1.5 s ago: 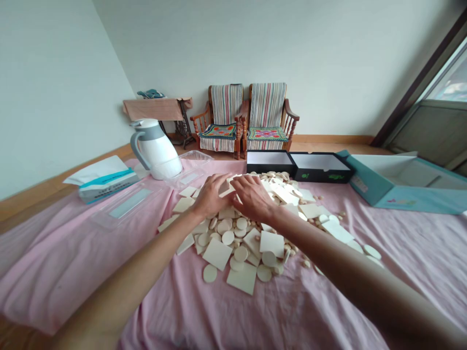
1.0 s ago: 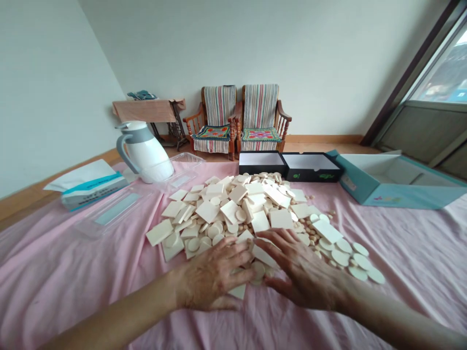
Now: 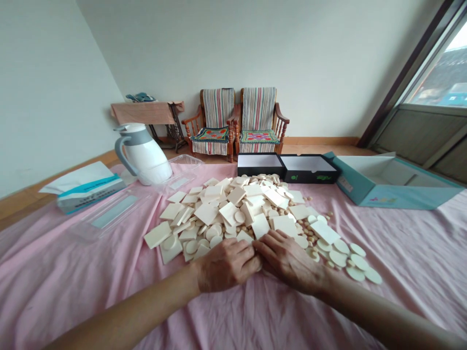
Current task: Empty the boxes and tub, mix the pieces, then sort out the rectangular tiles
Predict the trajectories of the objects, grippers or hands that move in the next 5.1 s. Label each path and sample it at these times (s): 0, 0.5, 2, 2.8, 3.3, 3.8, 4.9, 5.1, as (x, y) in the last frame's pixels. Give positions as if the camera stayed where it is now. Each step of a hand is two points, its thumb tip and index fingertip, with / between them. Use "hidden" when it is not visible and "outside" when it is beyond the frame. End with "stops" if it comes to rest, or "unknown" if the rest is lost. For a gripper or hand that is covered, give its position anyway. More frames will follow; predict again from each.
pile of wooden pieces: (237, 218) (239, 218) (236, 216) (231, 218) (229, 216) (228, 217) (235, 227) (234, 228)
left hand: (256, 266)/(257, 263) (237, 213)/(238, 217) (322, 254)/(318, 248) (309, 237)/(315, 233) (305, 242)/(301, 236) (302, 243)/(302, 238) (245, 191)/(239, 190) (243, 194)/(237, 185)
right hand: (258, 260)/(257, 258) (241, 210)/(240, 210) (311, 218)/(311, 213) (287, 182)/(286, 182) (306, 195)/(298, 188) (291, 199)/(293, 190) (294, 187)/(292, 186) (301, 197)/(294, 189)

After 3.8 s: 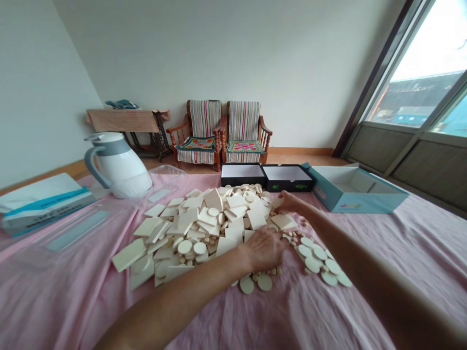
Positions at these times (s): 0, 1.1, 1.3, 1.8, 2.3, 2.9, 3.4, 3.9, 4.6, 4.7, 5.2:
clear plastic tub: (164, 178) (164, 178) (164, 178) (164, 178) (164, 178) (164, 178) (164, 178) (159, 179) outside outside outside
pile of wooden pieces: (212, 229) (216, 240) stops
left hand: (283, 253)/(283, 248) (227, 203)/(222, 201) (225, 206)/(219, 197) (203, 236)/(205, 226) (201, 237)/(204, 233) (201, 237)/(204, 235) (192, 233)/(195, 228) (144, 201)/(144, 199) outside (15, 242)/(3, 235) (189, 224)/(190, 207)
right hand: (273, 208)/(275, 200) (275, 197)/(273, 195) (282, 206)/(276, 199) (285, 216)/(283, 210) unknown

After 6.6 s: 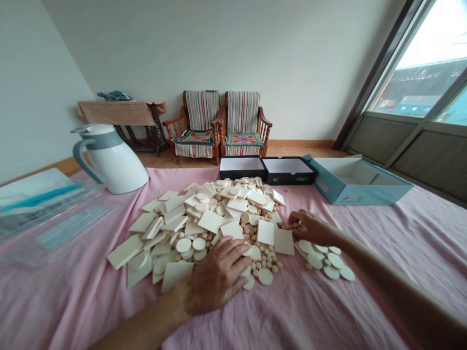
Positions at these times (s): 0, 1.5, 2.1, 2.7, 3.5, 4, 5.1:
bunch of wooden discs: (325, 261) (325, 261) (325, 261) (325, 261) (319, 250) (311, 243) (335, 261)
left hand: (249, 278)/(257, 263) (243, 265)/(249, 259) stops
right hand: (296, 233)/(291, 227) (270, 211)/(268, 198) (242, 203)/(241, 196) (297, 204)/(294, 205) (301, 254)/(307, 242) (300, 246)/(305, 240) (327, 272)/(323, 250)

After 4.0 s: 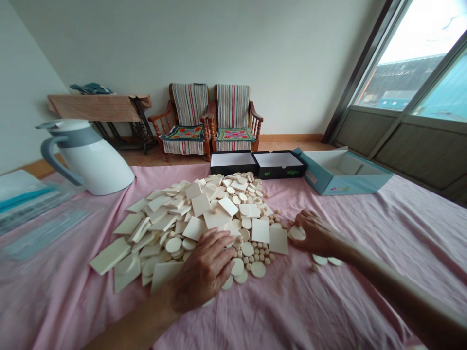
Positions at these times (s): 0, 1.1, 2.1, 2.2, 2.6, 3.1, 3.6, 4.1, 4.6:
bunch of wooden discs: (301, 234) (323, 250) (306, 228) (300, 218) hidden hidden hidden hidden hidden
pair of wooden discs: (327, 260) (327, 260) (327, 260) (327, 260) (327, 260) (324, 250) (309, 234) hidden hidden
left hand: (233, 261)/(242, 256) (235, 260)/(241, 256) (234, 261)/(241, 257) (234, 261)/(241, 257) (234, 261)/(241, 257) (234, 260)/(242, 256) (234, 262)/(241, 256) (234, 263)/(241, 256) (202, 170)/(208, 170)
right hand: (291, 237)/(296, 232) (317, 260)/(312, 240) (305, 229)/(300, 226) (300, 223)/(292, 217) (262, 203)/(259, 197) (322, 256)/(315, 249) (307, 240)/(299, 232) (255, 199)/(250, 195) (271, 194)/(270, 196)

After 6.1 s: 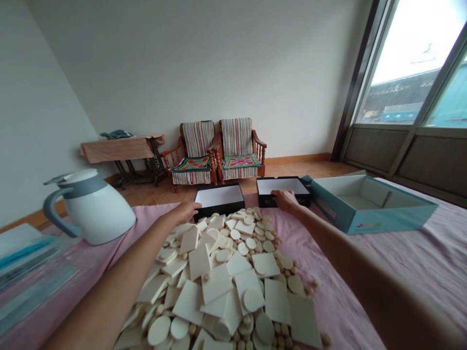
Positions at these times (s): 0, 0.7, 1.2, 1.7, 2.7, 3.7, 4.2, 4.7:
black box with white interior: (219, 199) (208, 202) (203, 205) stops
black box with green logo: (282, 191) (258, 193) (253, 197) stops
light blue cardboard box: (366, 203) (366, 203) (365, 204) (326, 200) (322, 202) (323, 206) stops
square wooden tile: (266, 264) (266, 264) (266, 264) (266, 264) (266, 264) (291, 253) (286, 244) (339, 249)
left hand: (202, 214)/(202, 209) (186, 216)/(185, 218) (183, 218)/(191, 212) (188, 224)/(195, 218) (180, 220)/(188, 212) (214, 327)/(226, 319) (208, 325)/(220, 317) (208, 322)/(219, 314)
right hand: (275, 198)/(271, 199) (253, 206)/(249, 207) (322, 202)/(329, 194) (300, 206)/(298, 204) (288, 203)/(291, 199) (290, 260)/(283, 243) (295, 251)/(285, 235) (330, 248)/(329, 241)

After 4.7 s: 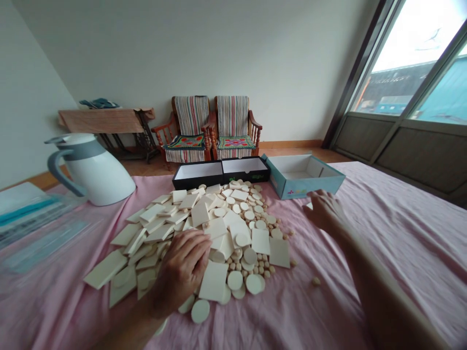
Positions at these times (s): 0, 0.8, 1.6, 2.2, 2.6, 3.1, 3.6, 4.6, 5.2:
square wooden tile: (310, 206) hidden (329, 203) stops
square wooden tile: (279, 253) (319, 204) (317, 208) (317, 208) (317, 208) hidden hidden hidden hidden
square wooden tile: (260, 241) (260, 241) (260, 237) (293, 219) (316, 207) hidden hidden hidden hidden
square wooden tile: hidden hidden hidden hidden (238, 232) (283, 199) (315, 204) hidden hidden
square wooden tile: hidden hidden hidden hidden hidden (237, 230) (238, 231) (316, 205) (316, 205)
right hand: (304, 208)/(304, 204) (315, 208)/(319, 197) (260, 252)/(252, 229) (292, 204)/(290, 192) (248, 245)/(236, 223) (288, 207)/(286, 193) (257, 236)/(237, 215) (274, 235)/(268, 230) (261, 236)/(262, 237)

